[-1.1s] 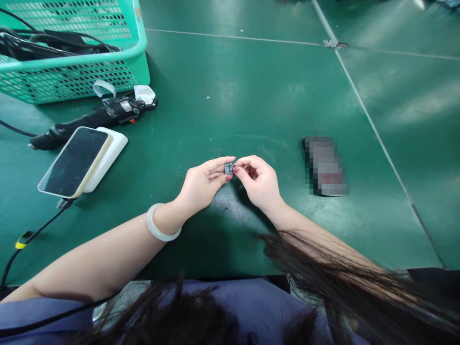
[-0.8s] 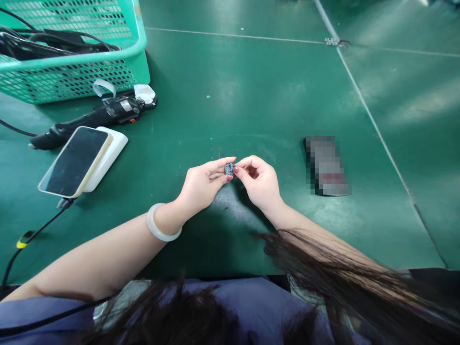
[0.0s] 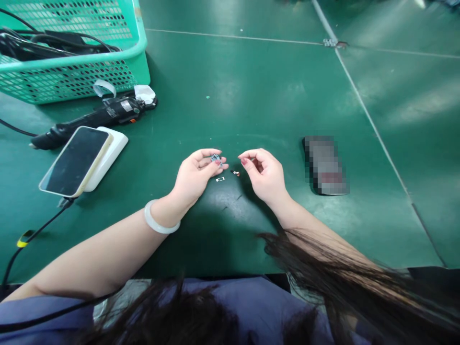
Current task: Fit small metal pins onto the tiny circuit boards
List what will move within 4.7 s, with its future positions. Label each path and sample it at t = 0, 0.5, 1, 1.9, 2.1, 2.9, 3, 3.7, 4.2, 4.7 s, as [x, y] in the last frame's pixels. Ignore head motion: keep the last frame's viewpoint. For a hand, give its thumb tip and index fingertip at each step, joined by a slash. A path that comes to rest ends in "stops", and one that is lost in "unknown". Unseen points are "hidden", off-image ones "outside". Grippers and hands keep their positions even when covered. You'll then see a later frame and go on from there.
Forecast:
tiny blue-grey circuit board: [216, 158] [217, 159] [222, 162] [227, 173] [225, 173] [217, 156] [221, 160] [225, 169] [228, 174] [228, 175]
left hand: [222, 160]/[220, 154] [220, 157]/[216, 153] [225, 163]/[222, 156] [232, 178]/[232, 167] [232, 178]/[231, 168] [221, 160]/[218, 151] [224, 163]/[221, 155] [230, 176]/[226, 166] [234, 180]/[228, 170] [234, 183]/[229, 173]
right hand: [243, 160]/[238, 161] [239, 169]/[236, 176] [244, 170]/[242, 175] [237, 169]/[233, 176] [233, 171]/[229, 176] [241, 172]/[240, 168] [241, 172]/[240, 174] [239, 169]/[239, 172] [234, 171]/[234, 175] [234, 172]/[234, 176]

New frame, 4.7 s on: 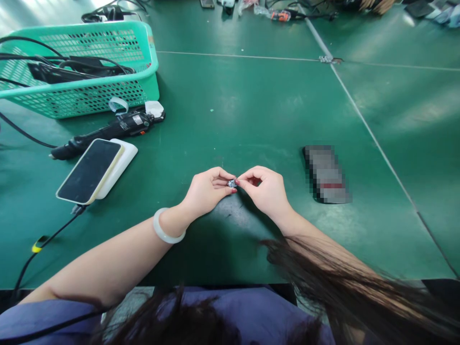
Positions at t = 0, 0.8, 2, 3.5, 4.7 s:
tiny blue-grey circuit board: [232, 183] [219, 164] [229, 175] [228, 174] [232, 181]
slotted silver metal clip: hidden [222, 188] [238, 185] [236, 185] [235, 181]
left hand: [238, 190]/[233, 181] [223, 166]/[217, 160] [235, 180]/[227, 173] [235, 180]/[226, 171] [238, 188]/[232, 178]
right hand: [237, 180]/[238, 184] [224, 189]/[222, 189] [240, 174]/[238, 177] [241, 179]/[238, 183] [242, 177]/[238, 183]

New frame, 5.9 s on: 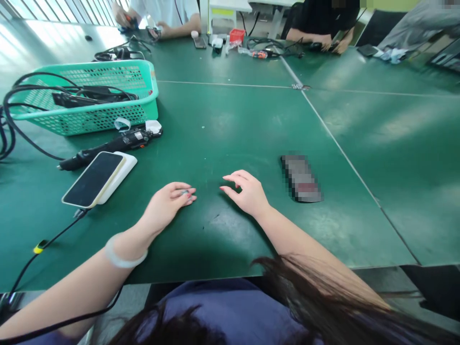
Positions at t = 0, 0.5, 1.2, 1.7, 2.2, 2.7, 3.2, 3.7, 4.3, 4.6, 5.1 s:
tiny blue-grey circuit board: [185, 193] [122, 211] hidden hidden hidden hidden hidden hidden hidden hidden hidden
tiny blue-grey circuit board: hidden hidden hidden [201, 176] [215, 178] [212, 177] [215, 178] [222, 185] stops
left hand: [193, 192]/[190, 188] [129, 209]/[129, 205] unknown
right hand: [221, 187]/[222, 180] [225, 182]/[225, 176] [227, 180]/[225, 175] [230, 182]/[224, 181] [228, 186]/[222, 184] [237, 181]/[228, 180] [238, 184]/[233, 186] [226, 180]/[226, 183] [229, 181]/[228, 187] stops

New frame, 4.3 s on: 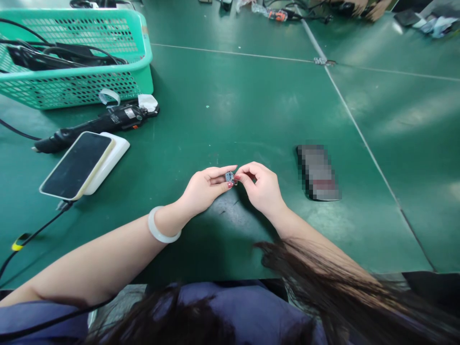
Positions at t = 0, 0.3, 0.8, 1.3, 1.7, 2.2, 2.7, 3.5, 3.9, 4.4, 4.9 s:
tiny blue-grey circuit board: [230, 176] [231, 179] [231, 180] [231, 178] [230, 178] [210, 158] [218, 164] [228, 179] [229, 178] [226, 178] [225, 173]
left hand: [234, 185]/[236, 168] [234, 187]/[238, 170] [235, 189]/[237, 170] [236, 185]/[237, 171] [235, 184]/[235, 170] [216, 162]/[213, 152] [221, 164]/[217, 158] [230, 183]/[224, 176] [230, 183]/[224, 175] [231, 184]/[224, 176] [229, 180]/[222, 168]

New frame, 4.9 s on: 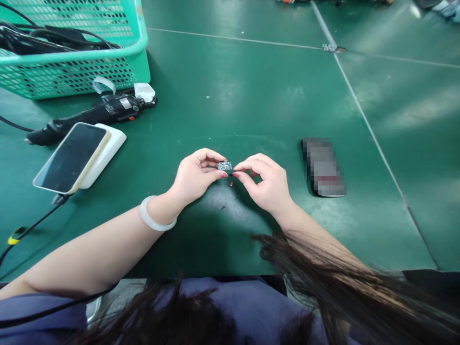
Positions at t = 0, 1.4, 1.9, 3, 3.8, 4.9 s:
left hand: [229, 174]/[222, 162] [225, 161]/[220, 154] [230, 170]/[225, 163] [227, 166]/[217, 160] [232, 175]/[224, 165] [233, 178]/[226, 166]
right hand: [235, 173]/[233, 173] [232, 184]/[232, 180] [241, 174]/[239, 179] [234, 175]/[232, 171] [233, 167]/[234, 170] [235, 169]/[230, 169]

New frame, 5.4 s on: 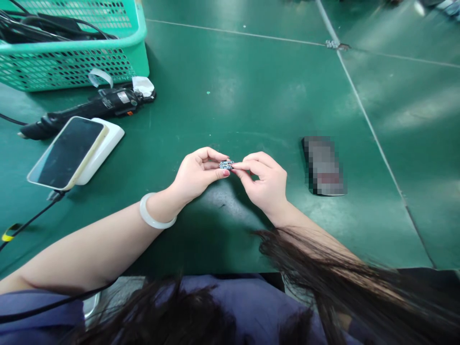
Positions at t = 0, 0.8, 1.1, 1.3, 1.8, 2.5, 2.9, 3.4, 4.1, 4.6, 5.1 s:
slotted silver metal clip: hidden [243, 171] [241, 173] [239, 174] [240, 164] [241, 173] [233, 181] [232, 179] [232, 171] hidden hidden
right hand: [235, 167]/[229, 168] [245, 173]/[239, 170] [244, 170]/[237, 169] [242, 170]/[239, 173] [245, 159]/[239, 160] [249, 169]/[246, 175] [242, 172]/[243, 175] [239, 176]/[239, 180] [238, 167]/[234, 173] [238, 169]/[234, 167] [232, 169]/[231, 165]

